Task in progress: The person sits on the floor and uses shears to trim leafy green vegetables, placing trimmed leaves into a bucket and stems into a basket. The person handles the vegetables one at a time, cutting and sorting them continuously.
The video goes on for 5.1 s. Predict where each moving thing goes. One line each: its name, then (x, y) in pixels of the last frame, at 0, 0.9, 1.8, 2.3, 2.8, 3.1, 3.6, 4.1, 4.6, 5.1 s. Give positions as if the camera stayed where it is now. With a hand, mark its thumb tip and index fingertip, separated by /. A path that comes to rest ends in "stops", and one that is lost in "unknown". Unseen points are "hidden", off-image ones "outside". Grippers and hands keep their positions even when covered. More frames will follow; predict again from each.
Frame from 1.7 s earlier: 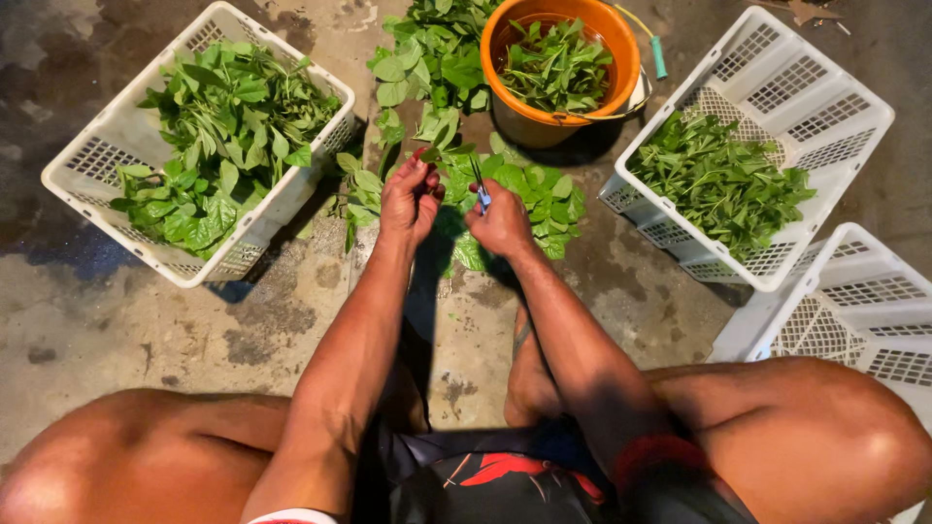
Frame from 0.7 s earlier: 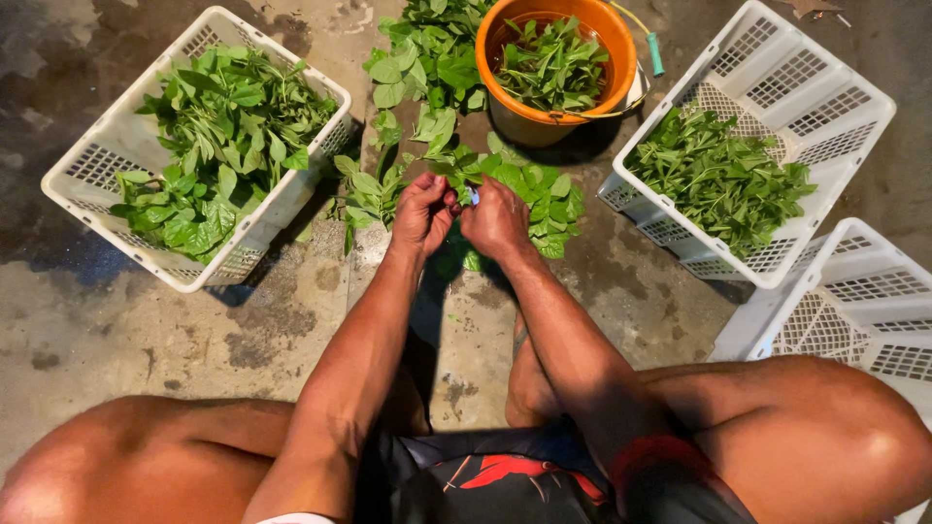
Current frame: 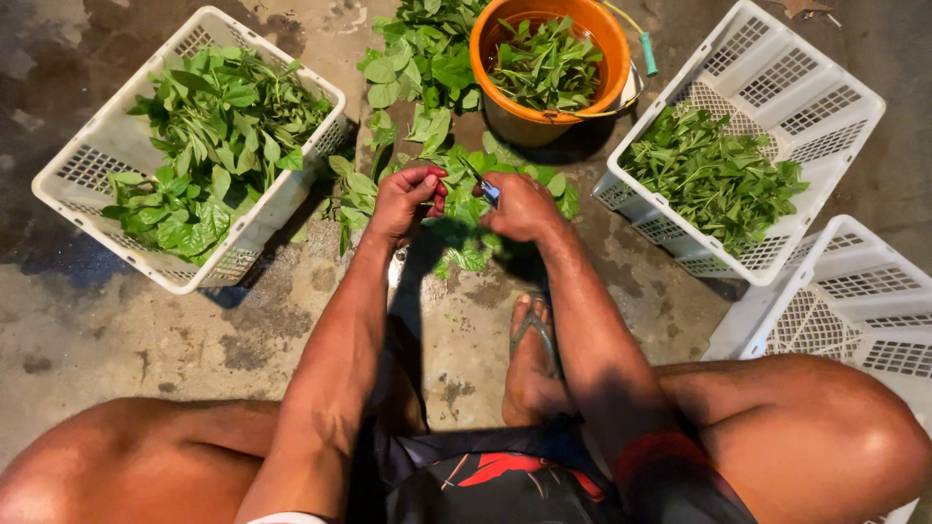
blue-handled shears: (488, 189) (475, 193) (488, 189) (499, 189) (522, 158) (497, 183) (449, 208) (460, 196) (474, 202) (481, 208)
leafy green sprig: (459, 183) (454, 176) (458, 177) (467, 211) hidden hidden hidden hidden hidden hidden
leafy green sprig: hidden hidden hidden hidden hidden (386, 198) (384, 153) (429, 162) (450, 197) (459, 230)
left hand: (434, 178)/(443, 174) (429, 174)/(439, 169) (427, 176)/(437, 171) (437, 216)/(446, 210) (382, 206)/(377, 201) (379, 208)/(372, 212) (382, 170)/(386, 168) (421, 180)/(425, 176) (430, 198)/(436, 198) (446, 236)/(452, 236)
right hand: (486, 222)/(482, 192) (467, 220)/(468, 198) (472, 209)/(476, 198) (477, 201)/(478, 201) (494, 155)/(493, 144) (473, 188)/(471, 180) (436, 228)/(433, 206) (447, 210)/(459, 195) (472, 233)/(467, 202) (464, 227)/(466, 224)

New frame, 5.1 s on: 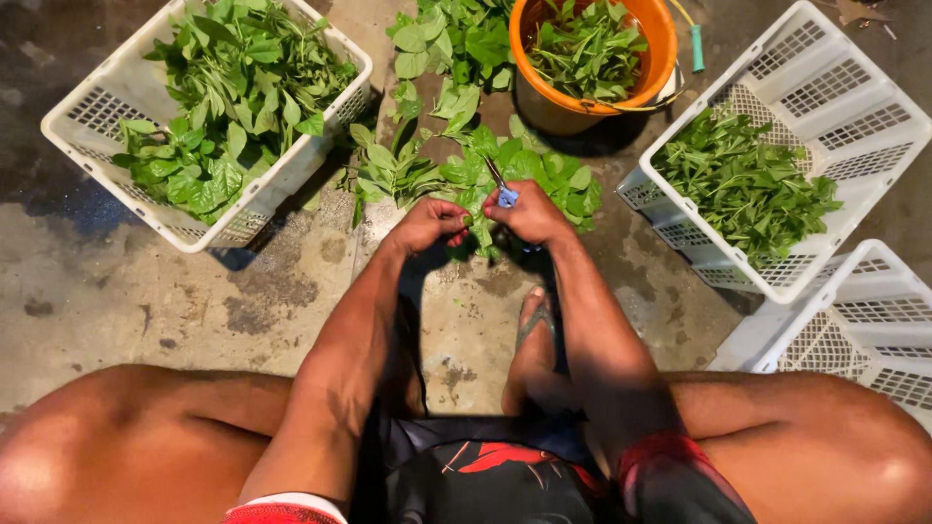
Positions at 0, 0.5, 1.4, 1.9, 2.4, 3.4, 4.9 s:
blue-handled shears: (505, 195) (607, 114) (493, 183) (524, 179) (514, 181) stops
leafy green sprig: hidden hidden (453, 150) (481, 169) (485, 183) (488, 177) hidden
left hand: (465, 220)/(470, 220) (397, 180)/(386, 183) (442, 164)/(437, 162) (458, 171)/(458, 164) (466, 179)/(468, 177) (481, 176)/(476, 181) (395, 182)/(390, 178)
right hand: (486, 213)/(489, 210) (589, 91)/(589, 89) (484, 191)/(494, 163) (503, 196)/(515, 184) (501, 206)/(509, 192) (493, 198)/(500, 193) (486, 189)/(489, 181)

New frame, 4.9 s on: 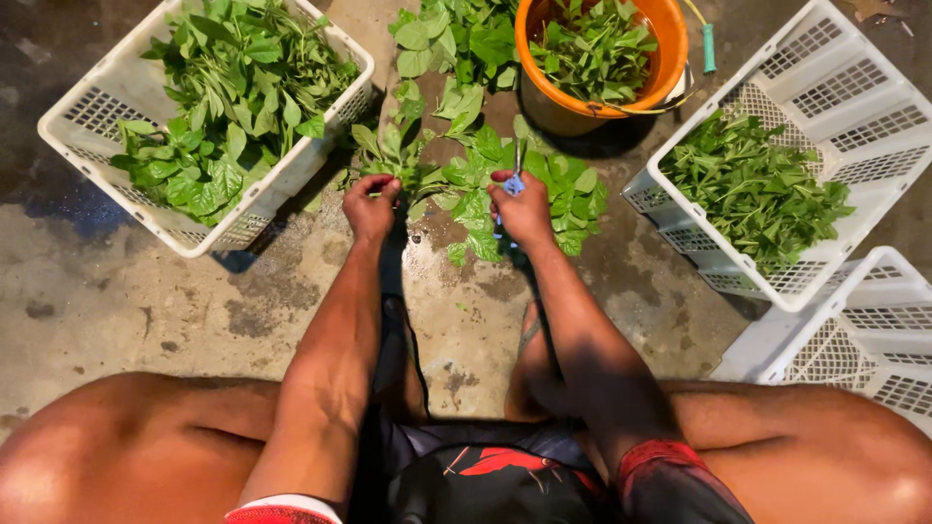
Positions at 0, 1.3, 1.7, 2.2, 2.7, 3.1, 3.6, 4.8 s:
blue-handled shears: (514, 183) (484, 201) (493, 184) (516, 185) (533, 174) (531, 166) (479, 219) (525, 185)
leafy green sprig: (402, 167) (423, 123) (467, 148) (484, 172) (491, 187) (509, 174) hidden hidden
leafy green sprig: hidden hidden hidden hidden hidden hidden (438, 228) (450, 146)
left hand: (397, 182)/(392, 177) (424, 150)/(420, 145) (452, 164)/(449, 156) (462, 180)/(465, 166) (468, 199)/(472, 189) (447, 222)/(447, 209) (431, 238)/(424, 230) (464, 165)/(450, 147)
right hand: (490, 189)/(492, 181) (463, 217)/(472, 200) (467, 209)/(479, 186) (505, 217)/(506, 185) (506, 187)/(506, 183) (507, 177)/(512, 181) (469, 242)/(480, 223) (511, 202)/(515, 184)

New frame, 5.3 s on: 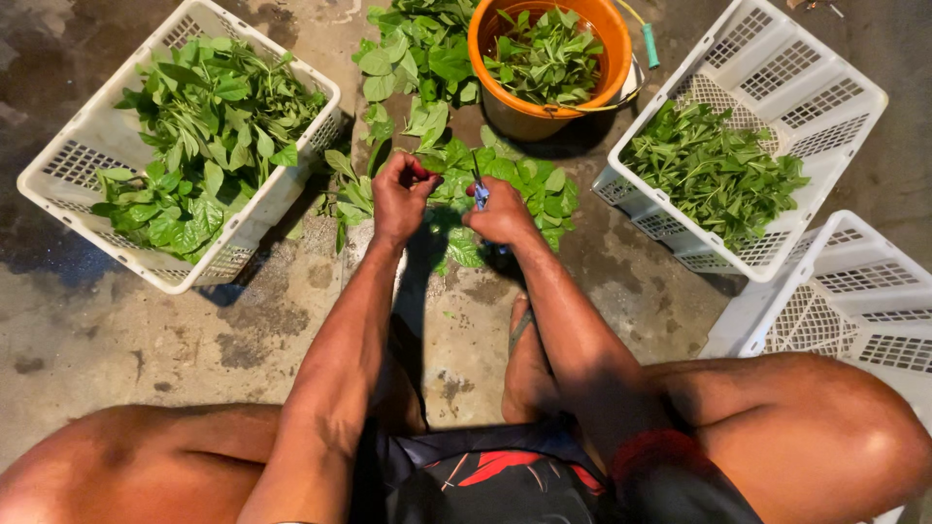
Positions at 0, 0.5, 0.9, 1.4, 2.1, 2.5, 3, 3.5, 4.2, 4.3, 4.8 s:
blue-handled shears: (479, 192) (500, 195) (513, 190) (496, 191) (583, 94) (519, 148) (507, 166) (487, 199) (478, 226) stops
leafy green sprig: (443, 167) (463, 187) (472, 195) (467, 211) hidden hidden hidden hidden hidden hidden hidden
pale green leafy sprig: (427, 121) (427, 121) (427, 121) (427, 121) (427, 121) (427, 121) (426, 123) (396, 185) (392, 197) hidden hidden
leafy green sprig: hidden hidden hidden hidden hidden hidden hidden hidden hidden (403, 210) (398, 186)
left hand: (436, 178)/(422, 176) (442, 190)/(430, 185) (447, 202)/(436, 197) (453, 226)/(445, 217) (422, 161)/(400, 123) (430, 155)/(413, 127) (420, 138)/(407, 134) (392, 211)/(390, 194) (380, 225)/(381, 217) (389, 224)/(384, 216) (389, 190)/(387, 186)
right hand: (469, 216)/(473, 195) (496, 227)/(489, 200) (506, 216)/(501, 202) (476, 206)/(478, 206) (575, 64)/(566, 70) (498, 137)/(498, 134) (486, 160)/(485, 160) (466, 203)/(470, 205) (458, 234)/(465, 236) (459, 234)/(465, 235) (480, 238)/(475, 233)

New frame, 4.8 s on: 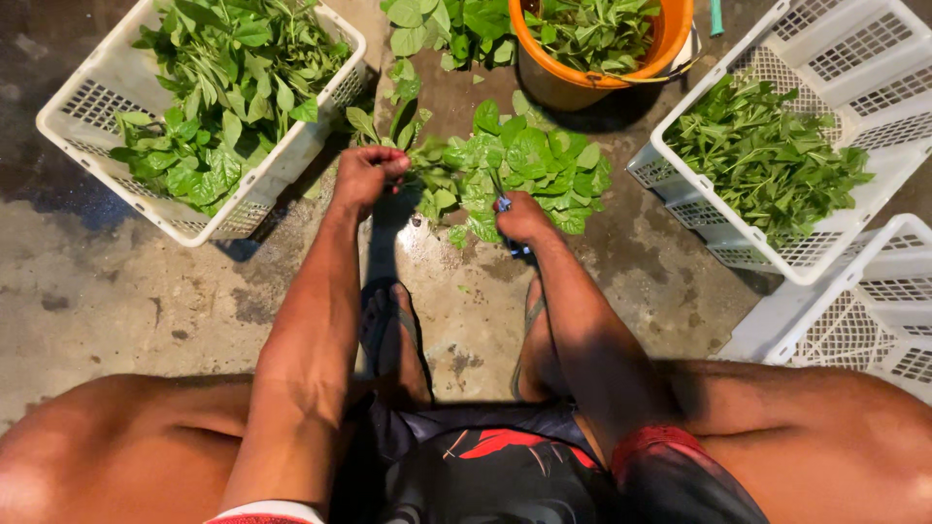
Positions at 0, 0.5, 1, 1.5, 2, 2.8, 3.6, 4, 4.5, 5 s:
blue-handled shears: (502, 202) (493, 182) (491, 172) (509, 169) (538, 158) (544, 167) (529, 164) (615, 69) (505, 165) (512, 160)
leafy green sprig: (418, 157) (434, 104) (483, 116) (499, 126) (502, 141) (498, 164) (490, 178) (578, 48) hidden hidden
leafy green sprig: hidden hidden hidden hidden hidden hidden hidden hidden (451, 201) (485, 156)
left hand: (408, 162)/(406, 156) (426, 129)/(424, 121) (458, 140)/(457, 133) (473, 144)/(473, 136) (482, 147)/(485, 140) (470, 165)/(470, 167) (469, 181)/(467, 183) (437, 202)/(429, 200) (447, 223)/(439, 220) (470, 174)/(470, 166)
right hand: (501, 218)/(496, 212) (478, 200)/(479, 181) (477, 190)/(486, 183) (495, 186)/(501, 183) (528, 187)/(534, 164) (547, 195)/(543, 175) (505, 174)/(508, 169) (582, 58)/(584, 54) (490, 179)/(491, 163) (516, 182)/(510, 155)

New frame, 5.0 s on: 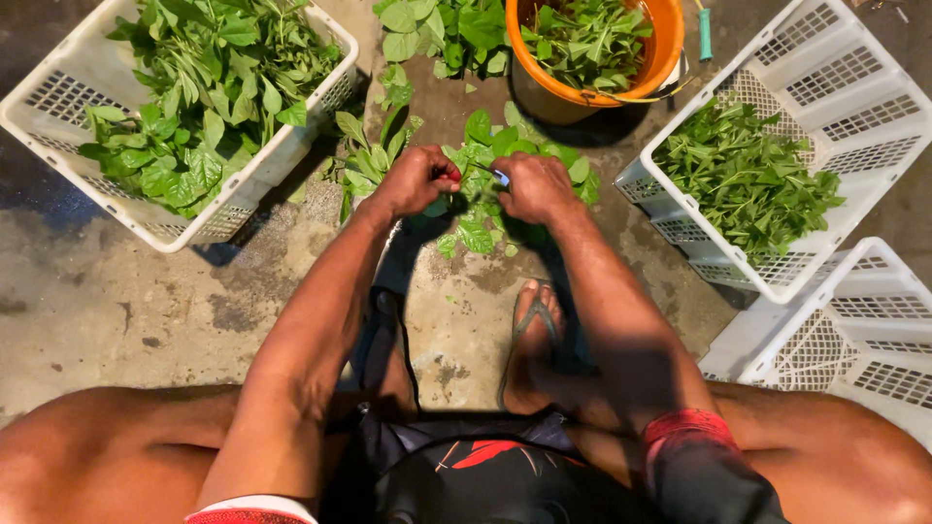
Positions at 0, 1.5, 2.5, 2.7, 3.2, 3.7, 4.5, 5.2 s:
blue-handled shears: (499, 176) (507, 111) (515, 163) (503, 176) (491, 163) (518, 150) (518, 152) (504, 160)
leafy green sprig: (472, 170) (472, 112) hidden hidden hidden hidden hidden hidden
leafy green sprig: hidden hidden (430, 161) (421, 133) (465, 132) (476, 139) (476, 149) (476, 132)
left hand: (457, 188)/(457, 180) (464, 130)/(456, 128) (407, 155)/(406, 148) (398, 139)/(397, 134) (432, 137)/(434, 135) (438, 136)/(441, 141) (449, 148)/(450, 155) (442, 128)/(446, 128)
right hand: (503, 198)/(497, 171) (481, 116)/(488, 110) (500, 178)/(508, 163) (494, 194)/(500, 180) (472, 185)/(478, 163) (529, 171)/(530, 146) (502, 180)/(506, 140) (491, 181)/(489, 150)

